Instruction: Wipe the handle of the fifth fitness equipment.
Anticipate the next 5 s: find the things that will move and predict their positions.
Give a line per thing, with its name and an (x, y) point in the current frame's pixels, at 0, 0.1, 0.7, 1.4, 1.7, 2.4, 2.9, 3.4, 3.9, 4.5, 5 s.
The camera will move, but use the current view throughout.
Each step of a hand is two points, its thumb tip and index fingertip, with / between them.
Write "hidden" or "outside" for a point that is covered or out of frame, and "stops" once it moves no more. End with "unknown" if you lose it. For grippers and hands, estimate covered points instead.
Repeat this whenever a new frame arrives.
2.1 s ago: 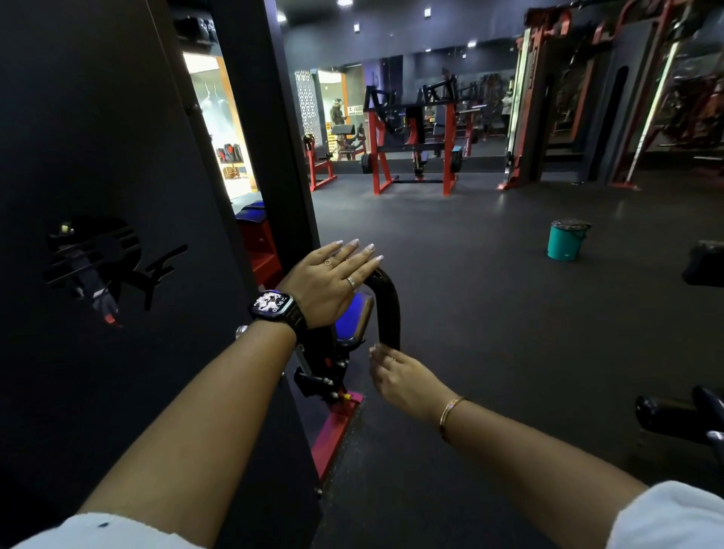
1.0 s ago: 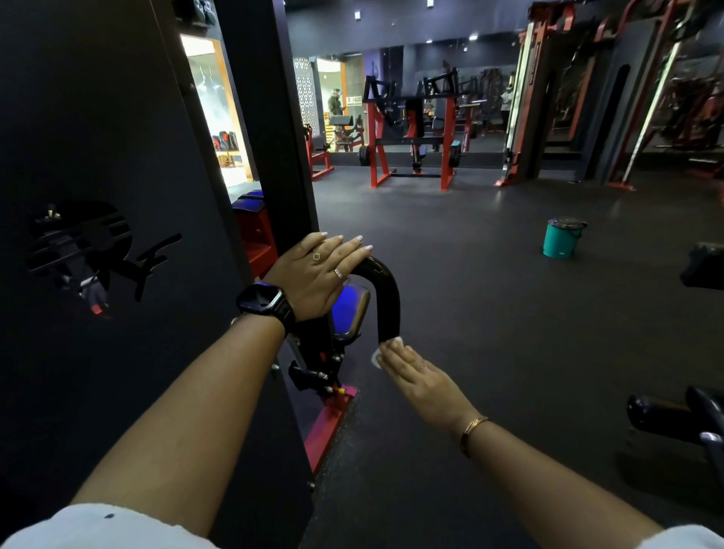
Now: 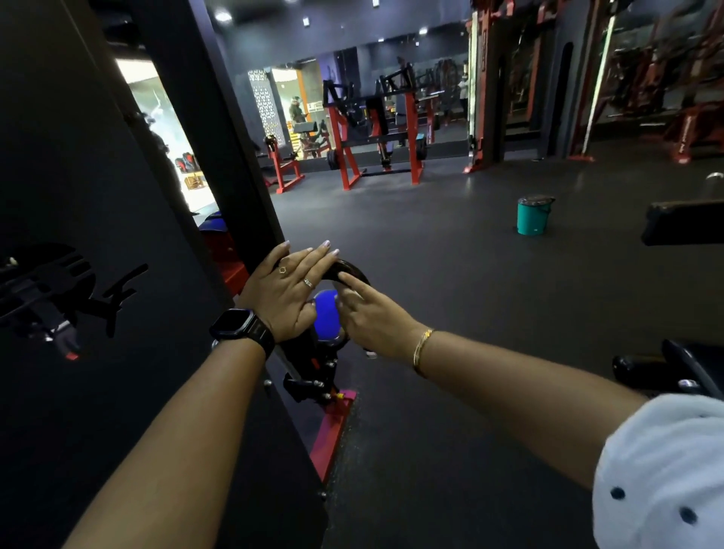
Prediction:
white cleaning wipe: (344, 299) (344, 303) (384, 354) (354, 265) (351, 271) (326, 305) (335, 310) (321, 274) (351, 361) (290, 365) (264, 382)
left hand: (308, 296)/(323, 250) (307, 296)/(321, 250) (312, 300)/(319, 253) (314, 304)/(321, 255) (310, 299)/(325, 247) (302, 289)/(317, 247) (300, 290)/(315, 249) (305, 292)/(316, 250) (299, 295)/(313, 250) (255, 357)/(251, 329) (252, 379)/(250, 368)
right hand: (354, 311)/(348, 298) (358, 330)/(355, 314) (397, 339)/(375, 344) (360, 258)/(350, 258) (365, 297)/(360, 266) (348, 303)/(335, 301) (351, 316)/(346, 310) (341, 293)/(325, 287) (372, 370)/(350, 360) (295, 359)/(278, 360) (259, 367)/(251, 369)

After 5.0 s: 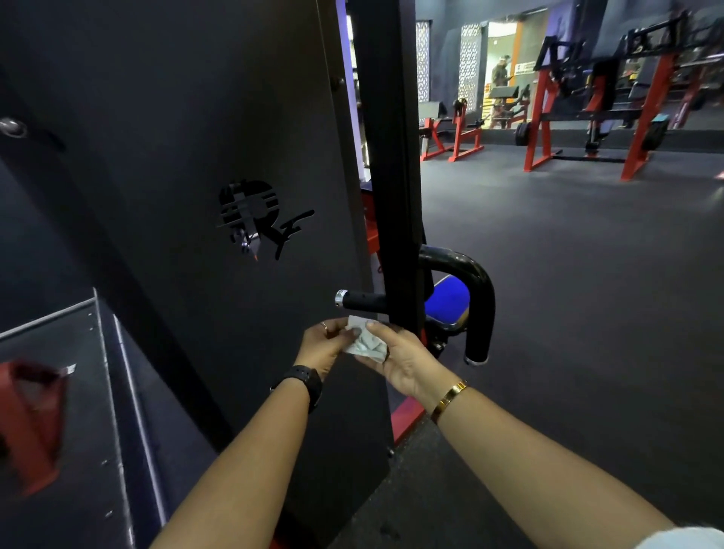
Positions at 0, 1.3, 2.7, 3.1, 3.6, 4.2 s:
white cleaning wipe: (365, 340) hidden (373, 316) (374, 303) (372, 296) (361, 346)
left hand: (357, 332)/(359, 323) (298, 279)/(351, 292) (353, 315)/(360, 279) (352, 324)/(354, 276) (351, 334)/(349, 275) (344, 333)/(358, 280)
right hand: (365, 326)/(359, 324) (336, 310)/(333, 302) (373, 343)/(370, 317) (374, 342)/(373, 303) (369, 330)/(363, 303) (360, 350)/(363, 340)

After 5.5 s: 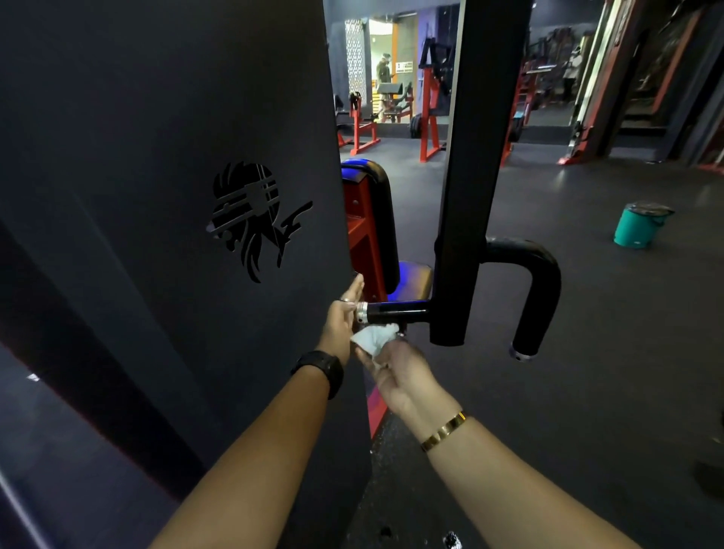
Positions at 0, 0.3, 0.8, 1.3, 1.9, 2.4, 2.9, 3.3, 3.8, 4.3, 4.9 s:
white cleaning wipe: (374, 337) (379, 312) (350, 320) hidden hidden (407, 302) (393, 302) (407, 302) (402, 377) (418, 403) (616, 486)
left hand: (357, 297)/(363, 278) (342, 305)/(358, 294) (323, 302)/(341, 297) (333, 303)/(348, 290) (372, 332)/(369, 286) (377, 334)/(371, 284) (367, 317)/(363, 281) (365, 316)/(364, 285) (342, 335)/(351, 327) (416, 385)/(429, 395) (615, 479)/(624, 483)
right hand: (375, 357)/(370, 323) (400, 306)/(389, 303) (353, 324)/(361, 324) (357, 319)/(351, 321) (401, 331)/(397, 295) (424, 325)/(412, 290) (400, 339)/(382, 309) (420, 326)/(403, 293) (399, 379)/(388, 369) (418, 402)/(409, 394) (627, 507)/(612, 469)

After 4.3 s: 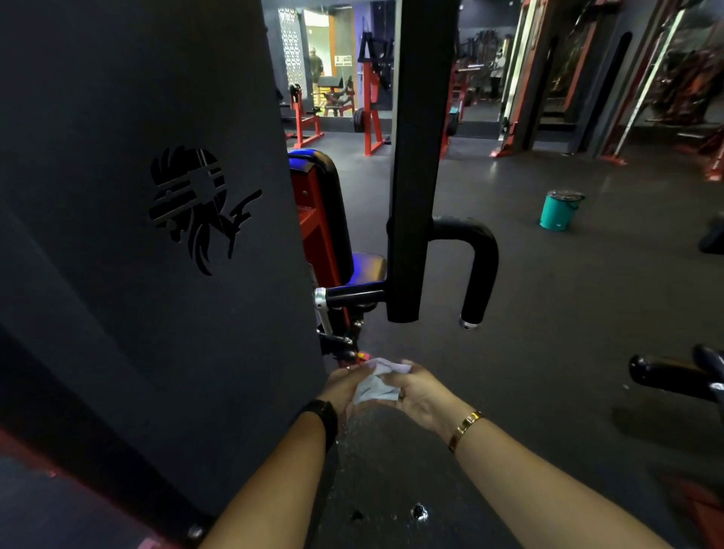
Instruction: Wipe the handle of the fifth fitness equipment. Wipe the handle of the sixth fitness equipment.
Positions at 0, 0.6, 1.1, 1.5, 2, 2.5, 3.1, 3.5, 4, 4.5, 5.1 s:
white cleaning wipe: (380, 381) (552, 429) outside outside outside outside outside (720, 379) (718, 386) outside outside
left hand: (376, 365)/(389, 372) (551, 423)/(558, 426) outside outside outside outside outside (700, 358)/(707, 382) (702, 362)/(707, 386) (707, 386)/(706, 389) (718, 391)/outside
right hand: (380, 380)/(370, 374) (561, 445)/(548, 416) outside outside outside outside outside outside/(719, 378) (722, 395)/(720, 387) outside outside

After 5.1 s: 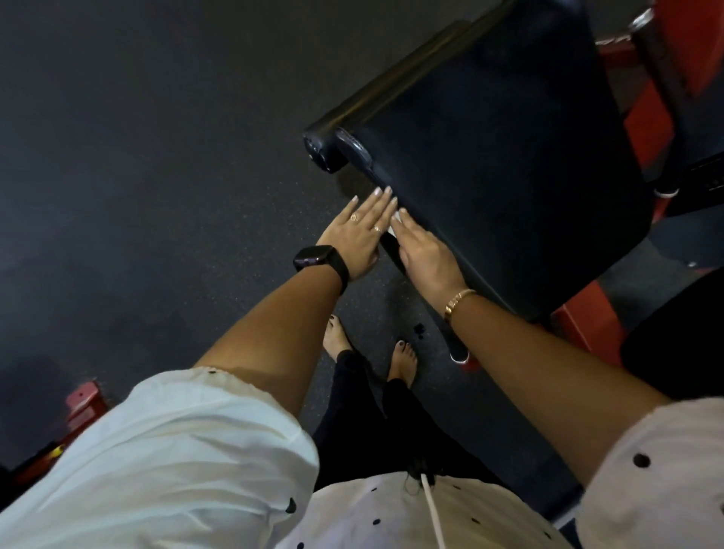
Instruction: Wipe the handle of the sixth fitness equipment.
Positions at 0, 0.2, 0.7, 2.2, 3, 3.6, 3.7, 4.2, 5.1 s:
white cleaning wipe: (395, 223) (403, 253) (411, 259) (438, 267) (473, 335) (466, 353) (479, 337) (457, 338) (470, 360)
left hand: (374, 241)/(390, 194) (379, 248)/(397, 203) (381, 259)/(401, 216) (418, 291)/(437, 259) (412, 307)/(442, 262) (410, 309)/(452, 274) (416, 313)/(463, 285) (419, 323)/(460, 282) (411, 325)/(457, 286)
right hand: (407, 250)/(395, 223) (432, 279)/(405, 258) (425, 272)/(410, 246) (455, 306)/(432, 276) (481, 366)/(464, 327) (487, 382)/(466, 347) (484, 366)/(472, 331) (478, 366)/(458, 337) (466, 367)/(462, 352)

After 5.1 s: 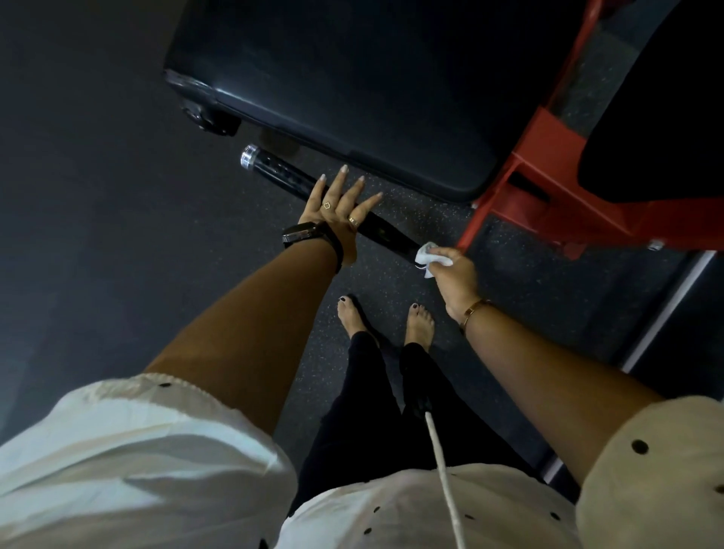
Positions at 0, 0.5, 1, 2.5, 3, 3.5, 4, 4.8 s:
white cleaning wipe: (431, 259) (393, 218) (312, 165) (302, 177) (331, 202) (357, 235) (345, 205) hidden
left hand: (346, 250)/(374, 187) (349, 247)/(376, 188) (302, 183)/(284, 133) (280, 193)/(279, 145) (311, 214)/(319, 161) (317, 227)/(332, 171) (324, 231)/(330, 166) (357, 233)/(373, 186)
right hand: (430, 269)/(420, 255) (396, 220)/(388, 214) (310, 163)/(303, 161) (316, 211)/(310, 207) (359, 229)/(347, 228) (388, 246)/(363, 241) (389, 227)/(349, 207) unknown

